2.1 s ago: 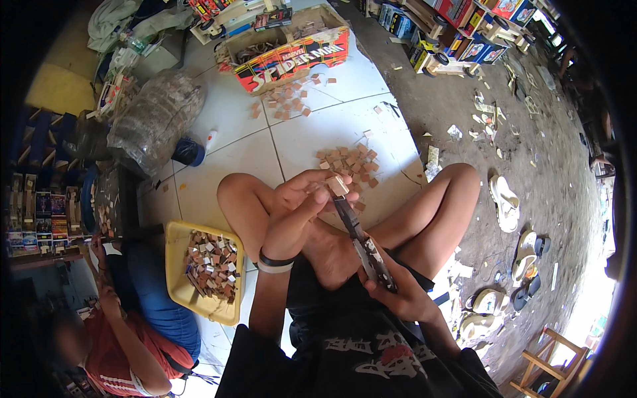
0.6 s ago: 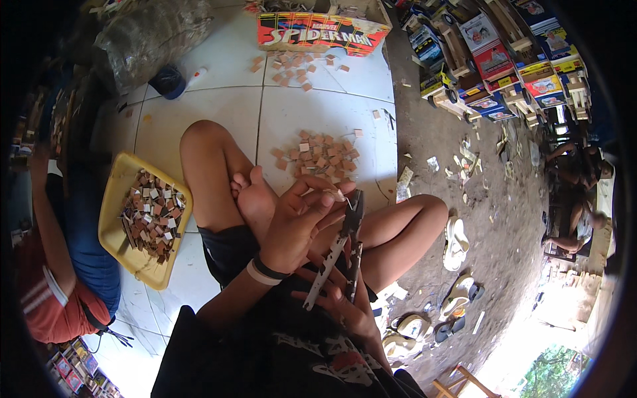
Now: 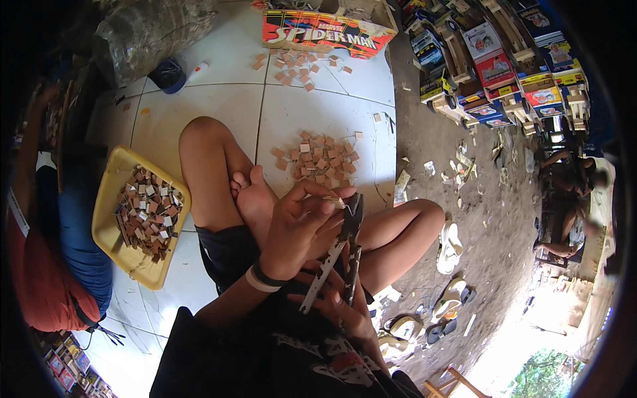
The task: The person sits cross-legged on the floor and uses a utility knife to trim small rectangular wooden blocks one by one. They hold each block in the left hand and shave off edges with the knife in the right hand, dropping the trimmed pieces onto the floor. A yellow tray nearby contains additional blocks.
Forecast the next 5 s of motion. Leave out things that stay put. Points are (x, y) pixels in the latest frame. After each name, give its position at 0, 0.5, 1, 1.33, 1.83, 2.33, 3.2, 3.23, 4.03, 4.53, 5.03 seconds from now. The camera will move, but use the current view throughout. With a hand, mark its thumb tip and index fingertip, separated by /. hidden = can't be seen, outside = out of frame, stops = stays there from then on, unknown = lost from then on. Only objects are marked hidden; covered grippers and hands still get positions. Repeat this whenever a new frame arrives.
metal pliers with worn handles: (343, 247) (341, 247) (321, 253) (318, 250) (362, 240) (350, 243) (337, 233) (337, 233) (329, 223) (340, 228) (329, 232)
small wooden block piece with wire: (335, 202) (332, 203) (308, 218) (308, 214) hidden hidden hidden hidden hidden hidden hidden
small wooden block piece with wire: hidden hidden hidden hidden hidden (315, 136) (336, 182) (336, 182) (327, 177) (317, 167) (323, 176)
left hand: (328, 201)/(329, 194) (322, 203)/(327, 197) (304, 220)/(303, 211) (303, 218)/(302, 208) (305, 126)/(303, 111) (315, 138)/(321, 131) (338, 187)/(333, 177) (338, 187)/(333, 177) (324, 179)/(325, 168) (316, 170)/(315, 158) (320, 181)/(320, 170)
right hand: (334, 294)/(342, 241) (331, 295)/(326, 249) (302, 292)/(291, 284) (293, 280)/(292, 282) (344, 261)/(342, 246) (333, 266)/(332, 252) (321, 263)/(321, 245) (321, 263)/(322, 245) (327, 262)/(344, 231) (333, 260)/(349, 227) (321, 267)/(335, 235)

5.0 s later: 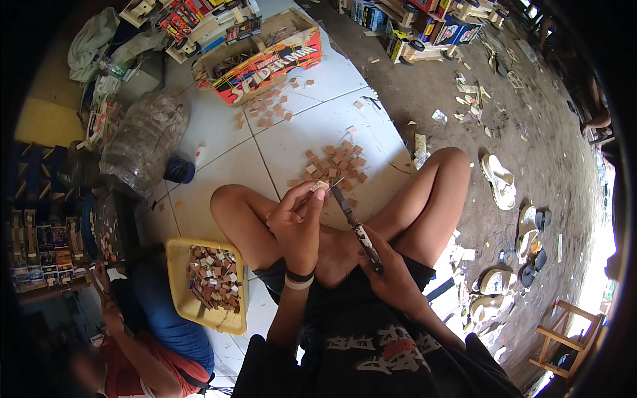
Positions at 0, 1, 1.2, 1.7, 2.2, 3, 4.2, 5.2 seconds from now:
metal pliers with worn handles: (356, 228) (352, 226) (363, 218) (361, 225) (360, 226) (359, 230) (354, 262) (352, 244)
small wooden block piece with wire: (320, 186) (313, 193) (301, 190) (307, 191) (307, 192) (306, 196) (313, 224) (312, 209)
left hand: (319, 192)/(316, 182) (313, 197)/(307, 189) (304, 196)/(297, 183) (308, 196)/(305, 183) (310, 197)/(307, 185) (317, 203)/(309, 193) (323, 236)/(327, 219) (314, 212)/(316, 203)
right hand: (363, 261)/(363, 228) (373, 264)/(367, 217) (372, 255)/(371, 213) (370, 260)/(365, 219) (371, 260)/(366, 221) (370, 262)/(366, 217) (368, 297)/(347, 279) (361, 283)/(341, 262)

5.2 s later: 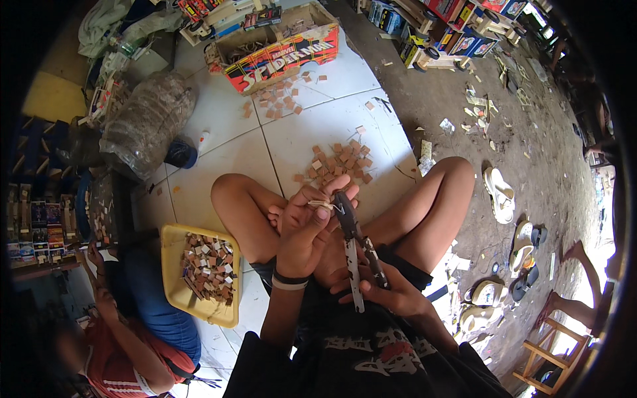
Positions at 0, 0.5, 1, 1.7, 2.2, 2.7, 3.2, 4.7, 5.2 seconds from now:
metal pliers with worn handles: (356, 244) (358, 245) (353, 248) (382, 224) (413, 230) (384, 223) (376, 226) (367, 215) (371, 223)
small wooden block piece with wire: (299, 178) (299, 178) (299, 178) (299, 178) (298, 179) (322, 179) (345, 196) (327, 184) (325, 184)
left hand: (323, 209)/(325, 200) (329, 214)/(329, 203) (329, 220)/(329, 208) (322, 196)/(316, 188) (297, 180)/(296, 172) (320, 184)/(324, 174) (348, 197)/(351, 187) (332, 188)/(329, 178) (329, 188)/(332, 189)
right hand: (363, 284)/(343, 261) (361, 290)/(344, 257) (351, 288)/(340, 276) (373, 256)/(376, 243) (389, 256)/(394, 224) (380, 251)/(386, 212) (375, 254)/(377, 211) (372, 244)/(371, 199) (373, 249)/(373, 208)

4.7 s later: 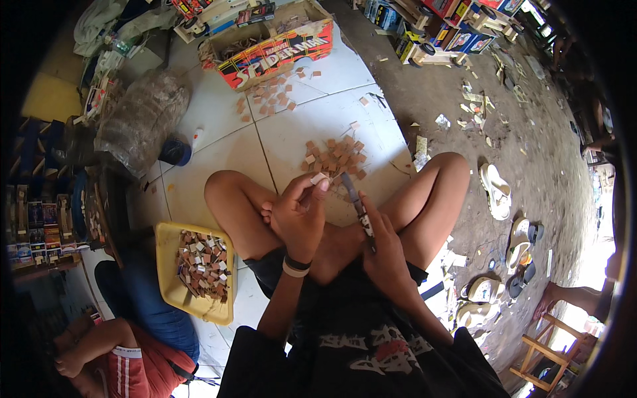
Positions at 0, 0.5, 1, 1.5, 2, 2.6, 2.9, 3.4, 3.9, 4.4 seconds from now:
metal pliers with worn handles: (360, 211) (365, 218) (365, 222) (352, 242) (359, 236) (365, 240) (364, 241) (361, 240) (354, 248) (391, 216)
small wooden block piece with wire: (318, 179) (317, 179) (317, 181) (318, 202) (331, 192) (336, 201) (335, 204) (335, 206) (325, 214) hidden
left hand: (324, 183)/(322, 174) (322, 184)/(324, 185) (324, 187)/(328, 186) (324, 211)/(333, 200) (320, 195)/(332, 184) (336, 204)/(339, 200) (336, 207)/(339, 202) (336, 211)/(338, 205) (328, 219)/(331, 212) (306, 136)/(294, 127)
right hand: (366, 240)/(365, 195) (367, 245)/(367, 204) (363, 251)/(363, 208) (351, 270)/(344, 228) (357, 270)/(358, 221) (365, 266)/(354, 226) (364, 268)/(353, 227) (360, 261)/(347, 237) (341, 266)/(344, 273) (382, 232)/(381, 222)

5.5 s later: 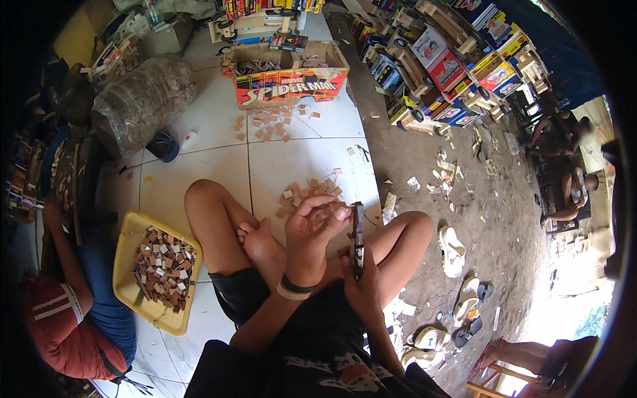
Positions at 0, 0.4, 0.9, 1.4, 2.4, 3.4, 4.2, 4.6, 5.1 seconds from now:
metal pliers with worn handles: (357, 242) (360, 242) (360, 242) (359, 243) (347, 241) (339, 246) (334, 247) (331, 248) (344, 241)
small wooden block piece with wire: (338, 206) (342, 208) (342, 208) (340, 209) (335, 207) (313, 200) (320, 209) (317, 211) (301, 200)
left hand: (339, 211)/(336, 198) (342, 215)/(337, 201) (345, 216)/(338, 201) (341, 215)/(337, 202) (333, 216)/(336, 204) (310, 199)/(310, 191) (320, 215)/(318, 200) (310, 217)/(312, 202) (298, 197)/(297, 188)
right hand: (344, 258)/(351, 237) (346, 258)/(354, 235) (347, 256)/(353, 237) (346, 257)/(352, 240) (337, 268)/(345, 240) (338, 274)/(343, 235) (335, 275)/(343, 235) (339, 280)/(341, 237) (345, 271)/(350, 228)

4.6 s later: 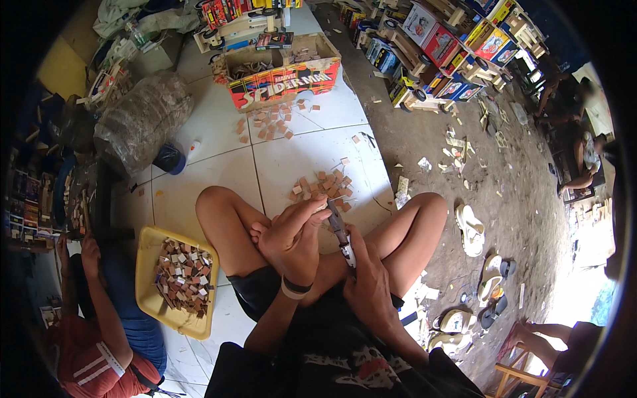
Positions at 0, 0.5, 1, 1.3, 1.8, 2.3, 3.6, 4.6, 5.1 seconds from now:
metal pliers with worn handles: (342, 239) (355, 231) (353, 241) (352, 240) (346, 266) (336, 254) (345, 252) (348, 254) (363, 248)
small wooden block piece with wire: (322, 204) (305, 194) (317, 202) (318, 202) (318, 220) (317, 213) (321, 214) (329, 225) hidden
left hand: (317, 210)/(317, 195) (301, 192)/(300, 183) (317, 200)/(314, 190) (319, 200)/(315, 190) (325, 230)/(333, 215) (316, 224)/(329, 213) (328, 220)/(330, 208) (330, 234)/(329, 227) (305, 193)/(305, 189)
right hand: (353, 271)/(351, 227) (360, 261)/(359, 217) (352, 268)/(352, 228) (352, 263)/(354, 228) (345, 292)/(337, 287) (336, 274)/(337, 239) (340, 276)/(325, 262) (342, 272)/(343, 258) (352, 264)/(357, 243)

